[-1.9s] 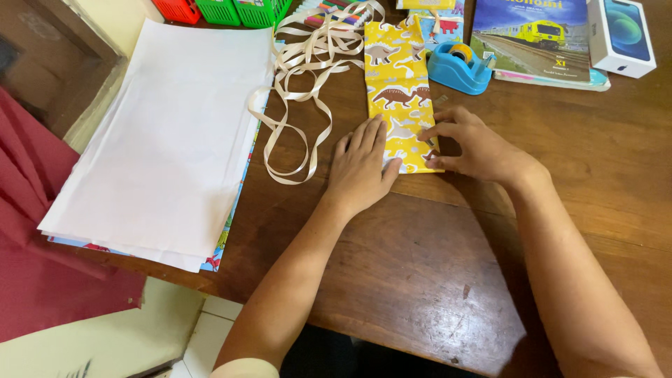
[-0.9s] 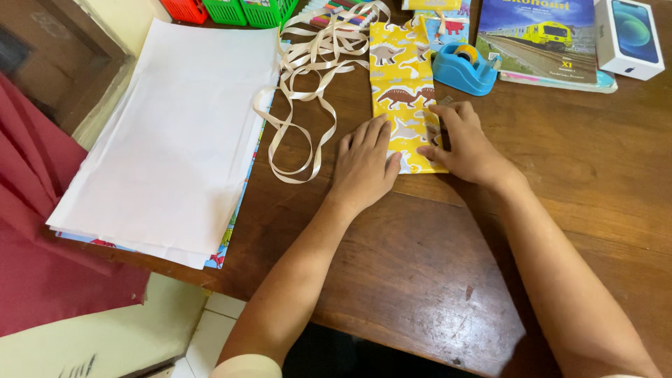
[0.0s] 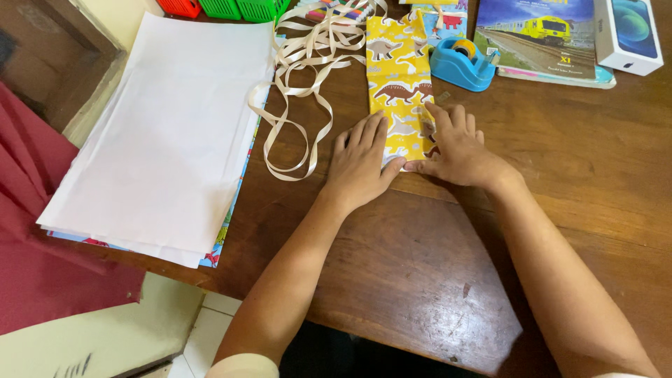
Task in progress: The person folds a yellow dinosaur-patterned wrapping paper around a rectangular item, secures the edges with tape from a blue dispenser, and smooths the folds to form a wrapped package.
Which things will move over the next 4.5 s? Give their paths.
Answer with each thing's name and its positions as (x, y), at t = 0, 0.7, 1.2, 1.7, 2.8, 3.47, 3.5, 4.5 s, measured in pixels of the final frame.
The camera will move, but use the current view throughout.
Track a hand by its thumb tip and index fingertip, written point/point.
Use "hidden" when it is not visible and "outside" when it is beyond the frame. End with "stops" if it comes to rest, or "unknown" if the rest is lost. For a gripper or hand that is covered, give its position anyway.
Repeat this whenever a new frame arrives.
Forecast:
left hand: (400, 160)/(383, 119) (396, 160)/(389, 121) (391, 148)/(389, 121) (392, 146)/(383, 113) (435, 117)/(429, 94) (439, 120)/(430, 89) (439, 121)/(430, 88) (437, 126)/(448, 89)
right hand: (413, 173)/(434, 105) (432, 160)/(429, 107) (407, 155)/(402, 125) (407, 155)/(402, 123) (474, 101)/(513, 59) (460, 98)/(483, 68) (461, 98)/(481, 70) (478, 74)/(472, 78)

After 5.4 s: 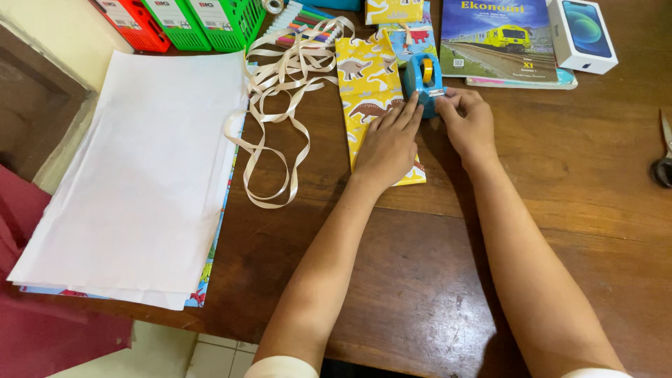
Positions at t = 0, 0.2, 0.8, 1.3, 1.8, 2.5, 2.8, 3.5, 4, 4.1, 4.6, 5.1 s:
piece of clear tape: hidden hidden (454, 97) (403, 102) (390, 111) (384, 121) (381, 125) (386, 126) (382, 133) (383, 134) (382, 140) (380, 142)
left hand: (411, 143)/(417, 107) (411, 142)/(419, 107) (412, 142)/(416, 106) (400, 130)/(394, 106) (377, 106)/(378, 96) (381, 127)/(378, 121) (378, 126)/(374, 125) (377, 131)/(371, 110) (371, 134)/(368, 111) (374, 133)/(371, 112) (378, 141)/(376, 113) (378, 140)/(378, 115)
right hand: (440, 102)/(442, 112) (437, 104)/(445, 109) (450, 97)/(457, 104) (406, 109)/(412, 101) (389, 145)/(400, 123) (384, 144)/(390, 127) (385, 142)/(391, 126) (396, 129)/(398, 128) (392, 140)/(395, 138) (390, 140)/(392, 136) (387, 143)/(396, 138) (389, 141)/(404, 143)

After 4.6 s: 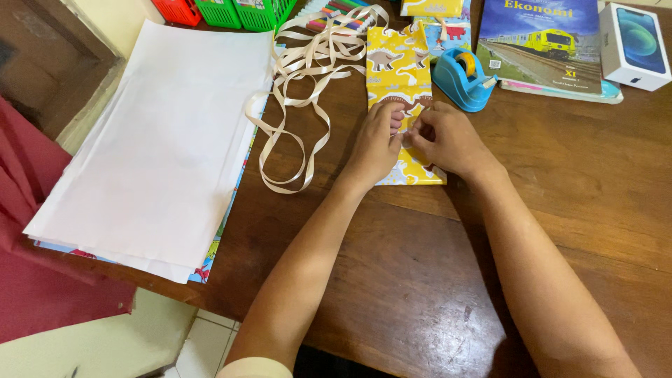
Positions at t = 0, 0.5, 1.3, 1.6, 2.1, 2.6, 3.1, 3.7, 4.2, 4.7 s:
yellow dinosaur-patterned wrapping paper package: (404, 102) (402, 102) (403, 102) (405, 102) (402, 103) (407, 94) (408, 71) (421, 49) (423, 48) (403, 77)
left hand: (402, 135)/(404, 105) (402, 134)/(405, 108) (403, 136)/(404, 108) (402, 134)/(406, 107) (383, 134)/(364, 102) (387, 114)/(381, 100) (397, 119)/(390, 109) (398, 126)/(392, 121) (390, 126)/(390, 123) (388, 119)/(386, 115)
right hand: (411, 137)/(421, 134) (413, 136)/(428, 140) (419, 130)/(433, 126) (417, 133)/(438, 120) (423, 126)/(446, 108) (412, 134)/(415, 100) (414, 137)/(414, 101) (422, 125)/(422, 95) (424, 124)/(425, 91) (423, 120)/(413, 112)

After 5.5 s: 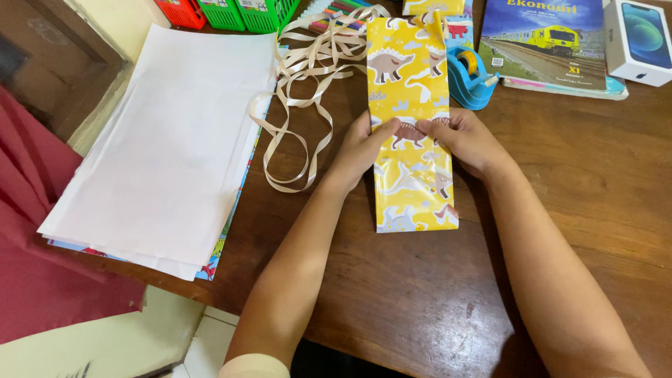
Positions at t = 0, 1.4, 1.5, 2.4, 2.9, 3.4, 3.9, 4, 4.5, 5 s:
yellow dinosaur-patterned wrapping paper package: (411, 125) (418, 179) (419, 182) (419, 193) (419, 170) (416, 148) (418, 155) (417, 164) (420, 177) (421, 190)
left hand: (395, 122)/(399, 113) (405, 132)/(408, 123) (406, 132)/(409, 125) (407, 130)/(407, 127) (406, 133)/(396, 114) (405, 127)/(397, 116) (396, 123)/(402, 121) (396, 122)/(401, 119) (397, 123)/(406, 126) (398, 121)/(407, 131)
right hand: (423, 127)/(415, 126) (429, 116)/(421, 120) (431, 116)/(422, 120) (453, 91)/(426, 101) (435, 111)/(429, 103) (428, 120)/(422, 111) (429, 126)/(421, 124) (425, 135)/(418, 134) (424, 126)/(419, 121) (431, 105)/(422, 107)

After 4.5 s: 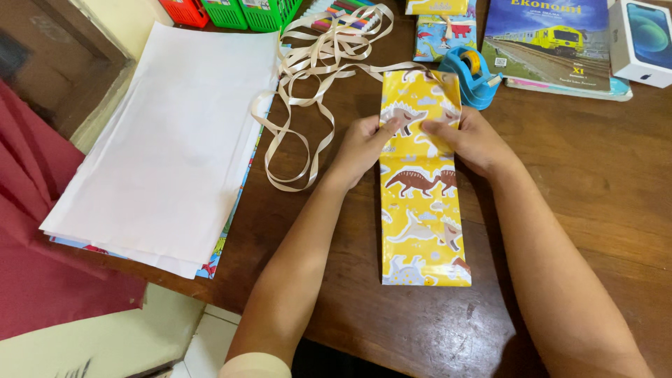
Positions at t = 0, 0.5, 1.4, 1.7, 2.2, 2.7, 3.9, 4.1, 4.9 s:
yellow dinosaur-patterned wrapping paper package: (421, 176) (423, 190) (424, 191) (423, 191) (423, 191) (418, 191) (430, 157) (421, 143) (424, 108)
left hand: (398, 123)/(407, 125) (399, 121)/(408, 130) (396, 116)/(404, 118) (395, 114)/(404, 116) (397, 112)/(406, 114) (398, 111)/(407, 115) (416, 135)/(418, 125) (405, 123)/(408, 114) (407, 128)/(412, 115)
right hand: (425, 126)/(420, 120) (432, 105)/(424, 106) (443, 93)/(438, 102) (445, 90)/(438, 99) (439, 93)/(432, 101) (431, 97)/(425, 110) (441, 96)/(437, 95) (425, 120)/(420, 117) (438, 108)/(428, 107)

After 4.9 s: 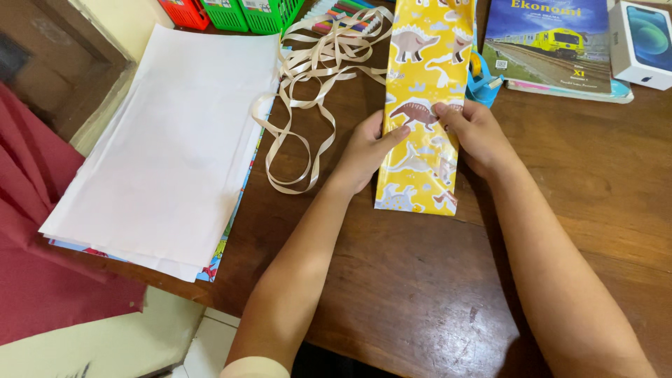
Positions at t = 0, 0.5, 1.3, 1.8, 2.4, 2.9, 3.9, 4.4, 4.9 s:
yellow dinosaur-patterned wrapping paper package: (424, 108) (417, 91) (437, 69) (455, 80) (456, 100) (445, 124) (441, 152) (442, 163) (443, 166)
left hand: (408, 128)/(412, 115) (405, 123)/(402, 112) (406, 121)/(406, 114) (428, 105)/(431, 92) (433, 108)/(440, 93) (431, 110)/(439, 99) (434, 114)/(440, 104) (436, 123)/(441, 117) (436, 127)/(443, 118)
right hand: (438, 108)/(428, 107) (425, 131)/(421, 117) (436, 125)/(436, 104) (452, 117)/(452, 101) (465, 103)/(454, 98) (469, 99)/(455, 96) (477, 90)/(462, 94) (505, 80)/(481, 79) (526, 73)/(506, 73)

